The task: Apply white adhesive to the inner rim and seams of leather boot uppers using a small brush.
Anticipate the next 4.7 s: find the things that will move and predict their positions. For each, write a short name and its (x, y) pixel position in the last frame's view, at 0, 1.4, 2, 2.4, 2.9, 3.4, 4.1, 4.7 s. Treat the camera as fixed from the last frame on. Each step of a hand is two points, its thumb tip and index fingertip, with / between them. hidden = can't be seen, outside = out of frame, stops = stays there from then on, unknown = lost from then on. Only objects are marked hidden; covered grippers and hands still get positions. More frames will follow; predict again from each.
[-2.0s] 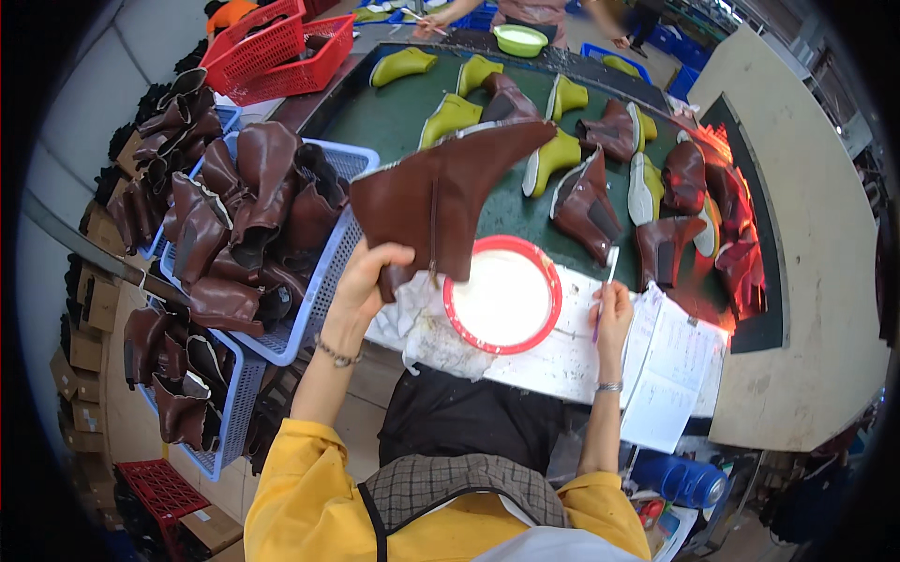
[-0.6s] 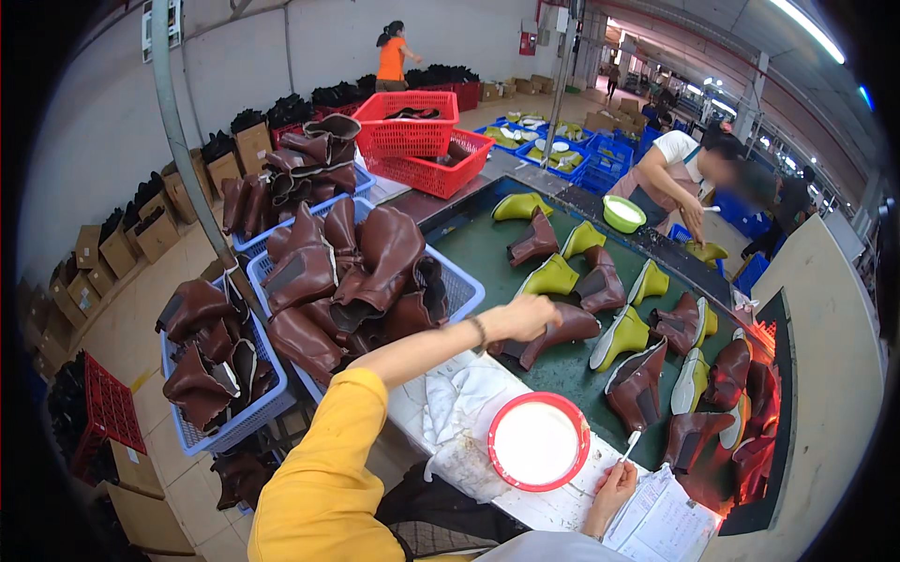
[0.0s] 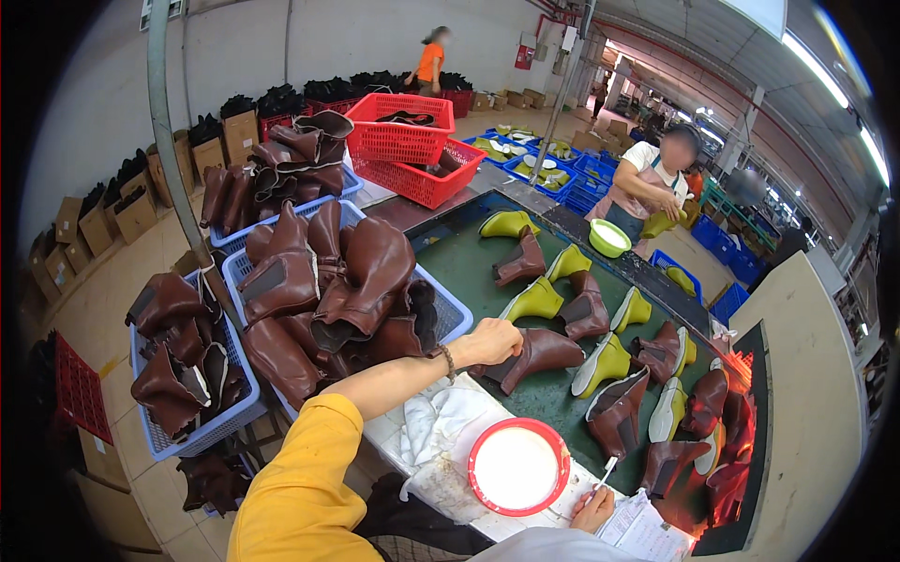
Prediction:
left hand: (509, 350)/(513, 352) (513, 309)/(515, 256) (506, 334)/(521, 315) (504, 341)/(516, 332) (485, 378)/(508, 368) (484, 382)/(507, 373) (485, 380)/(509, 369) (487, 375)/(507, 368)

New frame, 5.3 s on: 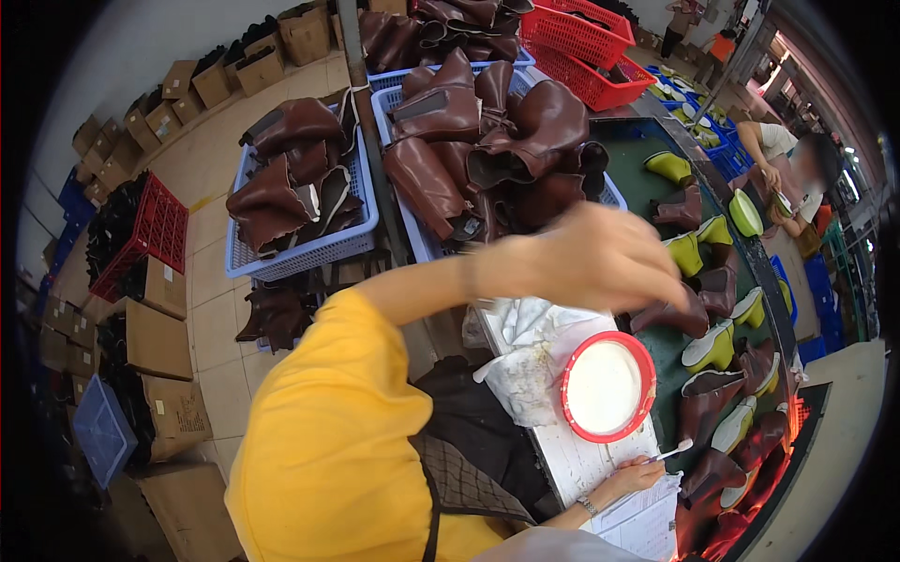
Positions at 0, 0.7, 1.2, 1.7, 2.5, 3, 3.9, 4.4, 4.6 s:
small white glue brush: (667, 454) (669, 457) (670, 453) (631, 425) (629, 402) (624, 395) (624, 422) (618, 391) (656, 376)
brown leather boot upper: (292, 129) (310, 126) (280, 133) (516, 441) (548, 372) (543, 380) (562, 302) (578, 334) (583, 361)
left hand: (652, 284)/(673, 295) (282, 134)/(302, 102) (255, 142)/(264, 118) (456, 446)/(538, 417) (559, 362)/(567, 361) (557, 363)/(564, 363) (508, 329)/(556, 276) (507, 347)/(550, 308) (512, 353)/(554, 329)
right hand: (666, 465)/(652, 464) (661, 469)/(645, 461) (658, 457)/(646, 450) (634, 442)/(639, 439) (634, 419)/(644, 412) (633, 411)/(640, 404) (629, 439)/(631, 440) (624, 409)/(630, 403) (653, 397)/(662, 391)

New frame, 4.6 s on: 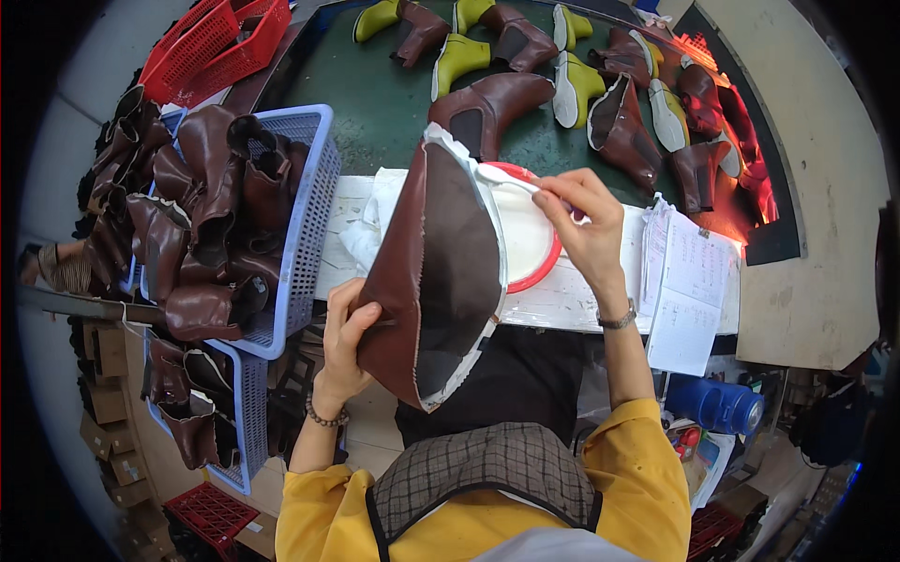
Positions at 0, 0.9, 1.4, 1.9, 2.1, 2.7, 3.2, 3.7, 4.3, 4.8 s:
small white glue brush: (517, 184) (546, 231) (518, 229) (504, 242) (488, 252) (532, 244) (602, 184) (582, 184) (572, 181) (575, 189)
brown leather boot upper: (433, 270) (385, 219) (379, 265) (449, 311) (461, 321) (410, 284) (380, 91) (392, 105) stops
left hand: (390, 328)/(370, 294) (358, 288)/(336, 250) (325, 313)/(346, 278) (387, 342)/(402, 317) (397, 365)/(430, 332) (363, 336)/(384, 297) (377, 132)/(373, 135) (388, 137)/(379, 113) (447, 114)/(462, 92) unknown
right hand: (539, 202)/(540, 188) (570, 235)/(572, 229) (546, 238)/(546, 226) (531, 238)/(528, 227) (520, 244)/(515, 231) (550, 245)/(549, 233) (599, 200)/(596, 202) (590, 198)/(588, 198) (582, 195)/(571, 207) (590, 202)/(588, 206)

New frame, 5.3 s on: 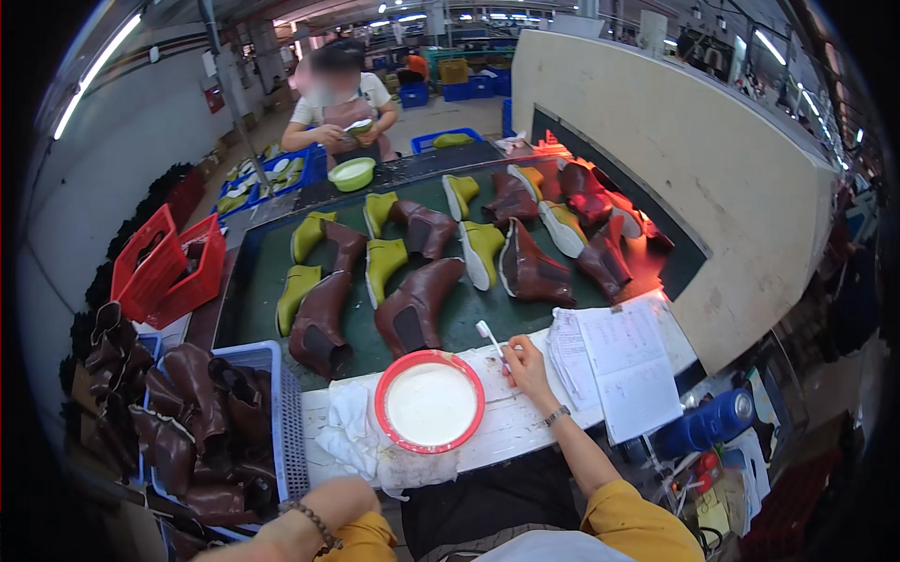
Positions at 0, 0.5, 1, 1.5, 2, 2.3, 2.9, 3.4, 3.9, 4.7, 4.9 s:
small white glue brush: (494, 343) (480, 344) (479, 345) (476, 343) (489, 340) (483, 342) (490, 326) (430, 406) (448, 396) (426, 397) (446, 399)
brown leather boot upper: (197, 396) (197, 396) (197, 396) (197, 396) (197, 396) (189, 400) (238, 459) (387, 495) (369, 485) (325, 461) (326, 453)
right hand: (494, 349)/(498, 351) (491, 349)/(493, 352) (491, 348)/(491, 344) (489, 350)/(484, 350) (498, 343)/(494, 351) (495, 345)/(490, 355) (490, 338)/(481, 347) (397, 450)/(392, 445) (459, 390)/(461, 385) (447, 403)/(443, 396) (465, 394)/(463, 387)

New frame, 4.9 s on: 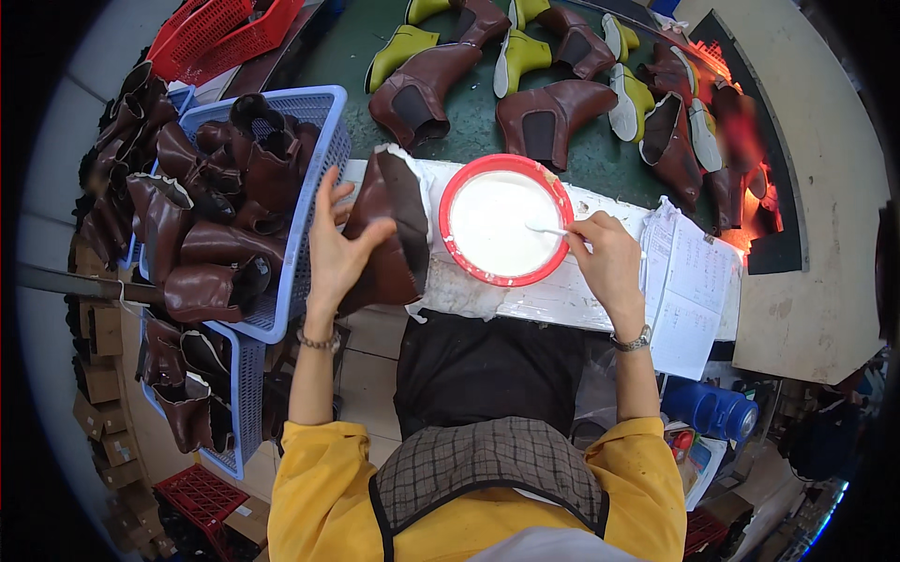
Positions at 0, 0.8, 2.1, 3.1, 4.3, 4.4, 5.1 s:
small white glue brush: (553, 230) (561, 231) (514, 259) (544, 243) (576, 174) (609, 167) (597, 190)
brown leather boot upper: (385, 232) (381, 244) (436, 169) (392, 266) (435, 241) (415, 147) (386, 28)
left hand: (393, 226)/(336, 172) (363, 293)/(331, 250) (397, 233)/(350, 207) (313, 291)/(305, 256) (390, 290)/(395, 274) (391, 228)/(397, 210) (361, 47)/(343, 22)
right hand: (576, 236)/(578, 228) (584, 241)/(588, 233) (544, 261)/(549, 246) (561, 249)/(564, 236) (582, 196)/(578, 186) (604, 186)/(598, 185) (595, 210)/(593, 209)

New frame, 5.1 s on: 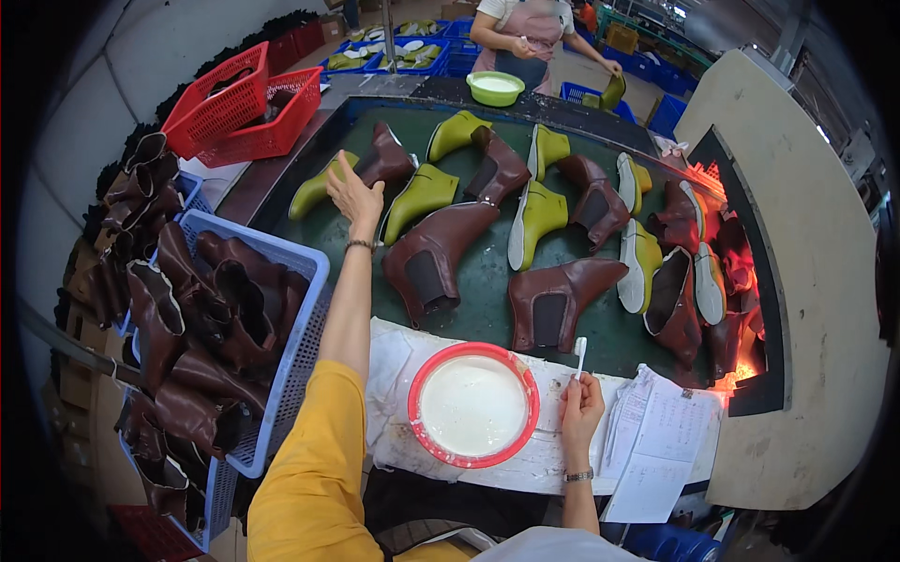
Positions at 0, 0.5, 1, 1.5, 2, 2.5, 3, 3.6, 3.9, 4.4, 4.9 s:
small white glue brush: (579, 361) (583, 360) (587, 352) (581, 347) (583, 345) (572, 347) (475, 423) (505, 398) (482, 416) (473, 405) (510, 404)
brown leather boot upper: (162, 485) (162, 485) (162, 485) (165, 482) (118, 455) (349, 500) (418, 518) (398, 473) (395, 460) (394, 464) (350, 398)
left hand: (365, 182)/(349, 153) (515, 189)/(506, 191) (451, 374)/(464, 370) (154, 491)/(128, 471) (110, 482)/(92, 460) (306, 495)/(318, 481) (381, 539)/(418, 477) (392, 472)/(395, 455) (382, 459)/(386, 443) (379, 462)/(384, 436) (352, 401)/(333, 353)
right hand: (575, 381)/(573, 380) (576, 381)/(574, 380) (585, 368)/(580, 370) (581, 363)/(576, 364) (581, 361)/(577, 362) (557, 378)/(553, 360) (444, 452)/(453, 448) (527, 411)/(530, 400) (505, 423)/(506, 413) (495, 409)/(494, 398) (530, 409)/(535, 399)

